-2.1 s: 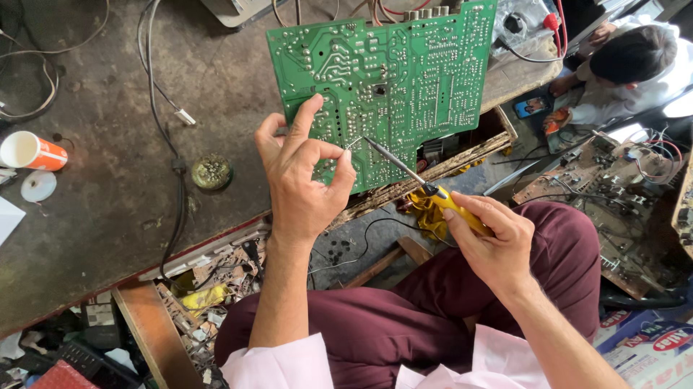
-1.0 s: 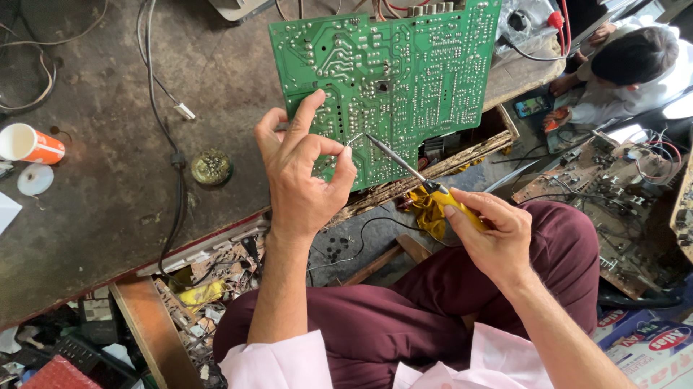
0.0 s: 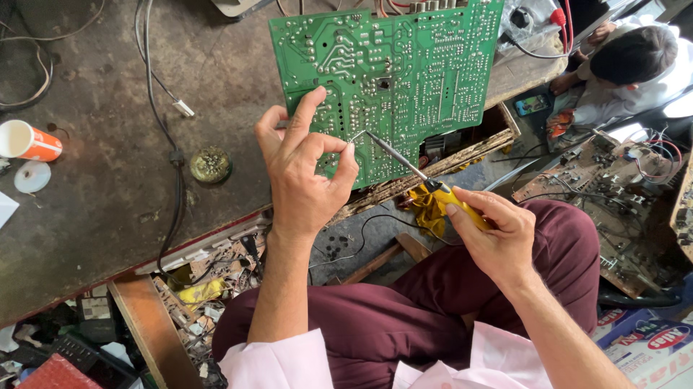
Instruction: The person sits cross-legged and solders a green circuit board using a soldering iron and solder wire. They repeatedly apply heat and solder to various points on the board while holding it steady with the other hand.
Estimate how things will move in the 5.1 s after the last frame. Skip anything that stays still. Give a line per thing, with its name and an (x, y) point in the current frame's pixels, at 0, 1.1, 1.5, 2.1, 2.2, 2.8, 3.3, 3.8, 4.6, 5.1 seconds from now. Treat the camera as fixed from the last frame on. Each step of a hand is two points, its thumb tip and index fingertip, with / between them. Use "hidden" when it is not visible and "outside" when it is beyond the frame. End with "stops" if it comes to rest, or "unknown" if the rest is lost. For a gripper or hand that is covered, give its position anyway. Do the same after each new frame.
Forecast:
yellow-handled soldering iron: (436, 188) (437, 189) (475, 186) (458, 201) (468, 195) (454, 182) (461, 178) (467, 179) (481, 170) (461, 183)
thin solder wire: (351, 142) (349, 141) (348, 141) (352, 151) (352, 149) (340, 137) (315, 170) (409, 214) (333, 178) (288, 158)
left hand: (348, 149)/(338, 154) (347, 147)/(334, 152) (346, 149)/(334, 153) (346, 161)/(336, 162) (347, 159)/(335, 162) (334, 141)/(322, 144) (315, 169)/(307, 170) (405, 222)/(399, 213) (334, 180)/(324, 181) (289, 162)/(281, 163)
right hand: (452, 206)/(458, 189) (453, 208)/(458, 190) (489, 207)/(500, 191) (479, 223)/(484, 205) (486, 217)/(494, 198) (427, 194)/(444, 196) (426, 192)/(441, 195) (425, 211)/(441, 205) (444, 196)/(459, 197) (445, 201)/(457, 197)

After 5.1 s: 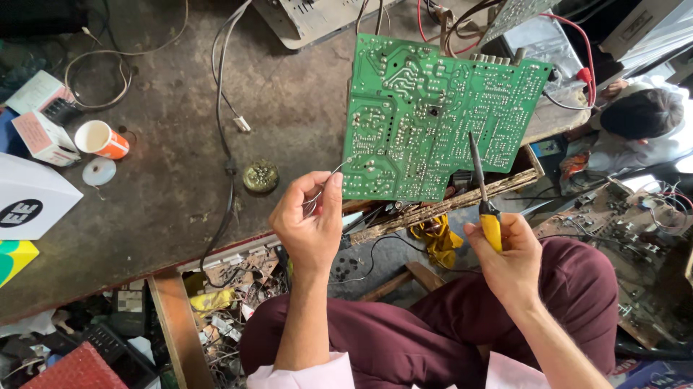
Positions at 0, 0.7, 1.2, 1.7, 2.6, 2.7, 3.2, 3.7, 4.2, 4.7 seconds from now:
large green circuit board: (432, 117) (432, 117) (432, 117) (432, 117) (500, 81) (490, 78) (430, 99) (426, 99) (425, 99) (421, 104)
yellow-handled soldering iron: (487, 212) (474, 209) (482, 237) (465, 229) (530, 216) (532, 214) (500, 210) (535, 141) (511, 144) (496, 149)
thin solder wire: (334, 173) (343, 173) (385, 181) (394, 178) (408, 172) (410, 171) (368, 173) (375, 175) stops
left hand: (334, 176)/(326, 176) (344, 175)/(335, 175) (383, 186)/(374, 185) (365, 191)/(354, 191) (421, 174)/(417, 173) (417, 168)/(413, 168) (372, 171)/(366, 175) (377, 177)/(368, 181) stops
right hand: (471, 228)/(483, 225) (461, 226)/(469, 216) (486, 260)/(496, 239) (467, 257)/(478, 237) (524, 237)/(538, 218) (525, 237)/(536, 218) (511, 234)/(524, 208) (563, 157)/(577, 138) (542, 154)/(551, 131) (526, 159)/(531, 135)

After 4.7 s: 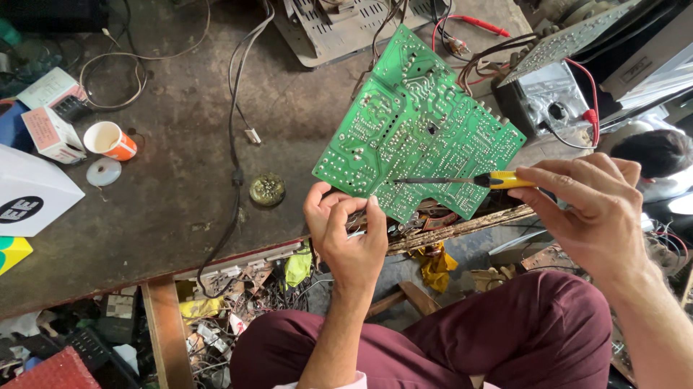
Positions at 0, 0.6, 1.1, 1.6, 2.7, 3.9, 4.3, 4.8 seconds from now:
yellow-handled soldering iron: (488, 180) (481, 177) (482, 172) (479, 162) stops
right hand: (516, 193)/(522, 171) (511, 191)/(517, 167) (512, 186)/(511, 163) (509, 169)/(504, 149) (509, 172)/(505, 150) (517, 175)/(515, 156) (516, 176)/(511, 156) (512, 176)/(508, 157)

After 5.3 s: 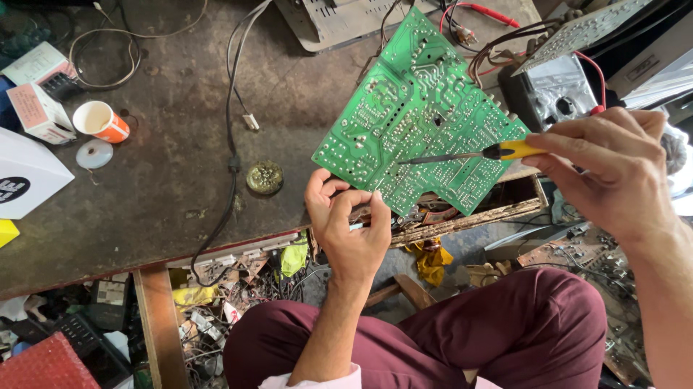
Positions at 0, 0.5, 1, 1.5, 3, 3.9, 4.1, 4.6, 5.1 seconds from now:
yellow-handled soldering iron: (497, 151) (481, 160) (480, 159) (501, 149) (482, 151) (478, 152) (478, 153) (479, 155) (484, 158)
right hand: (527, 165)/(529, 144) (512, 172)/(513, 148) (515, 171)/(512, 152) (533, 160)/(541, 141) (512, 162)/(511, 140) (510, 164)/(509, 142) (509, 164)/(508, 143) (512, 167)/(509, 147) (517, 169)/(517, 146)

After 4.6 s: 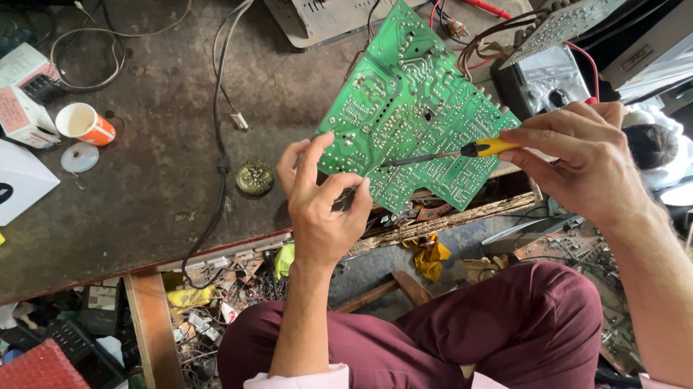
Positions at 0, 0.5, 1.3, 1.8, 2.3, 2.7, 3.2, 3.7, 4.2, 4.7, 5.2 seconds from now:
yellow-handled soldering iron: (474, 149) (479, 151) (476, 151) (474, 151) (513, 141) (493, 238) (469, 258) (455, 259) (458, 258) stops
thin solder wire: (367, 176) (369, 176) (366, 175) (368, 177) (367, 177) (368, 187) (376, 197) (373, 196) (383, 199) (385, 199) (384, 191)
left hand: (366, 183)/(358, 181) (367, 187)/(362, 183) (365, 185)/(360, 182) (365, 186)/(360, 183) (363, 185)/(358, 183) (364, 193)/(358, 191) (372, 206)/(369, 205) (369, 204)/(367, 205) (378, 207)/(376, 208) (383, 207)/(380, 207) (379, 198)/(377, 200)
right hand: (508, 161)/(505, 140) (513, 163)/(513, 139) (508, 163)/(509, 141) (507, 163)/(505, 140) (539, 157)/(551, 133) (511, 266)/(523, 240) (480, 285)/(491, 265) (467, 285)/(477, 267) (470, 284)/(480, 265) (467, 285)/(479, 268) (473, 282)/(483, 264)

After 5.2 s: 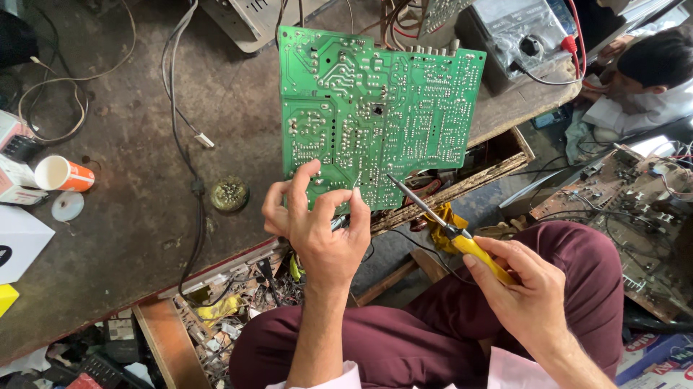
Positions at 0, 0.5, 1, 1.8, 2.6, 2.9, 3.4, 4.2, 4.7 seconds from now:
yellow-handled soldering iron: (457, 236) (453, 237) (445, 237) (440, 236) (447, 233) (443, 236) (443, 236) (478, 226) (411, 200)
thin solder wire: (356, 187) (362, 190) (363, 191) (362, 191) (357, 192) (358, 192) (358, 193) (357, 194) (354, 202)
left hand: (354, 194)/(349, 198) (362, 199)/(357, 203) (363, 200)/(359, 203) (362, 200)/(358, 203) (358, 200)/(352, 203) (358, 200)/(353, 204) (358, 200)/(354, 203) (359, 201)/(352, 205) (353, 209)/(345, 212)
right hand: (470, 259)/(478, 239) (466, 259)/(474, 239) (457, 260)/(466, 239) (455, 261)/(465, 240) (460, 259)/(469, 239) (456, 260)/(466, 239) (455, 260)/(465, 239) (476, 252)/(486, 232) (410, 220)/(401, 204)

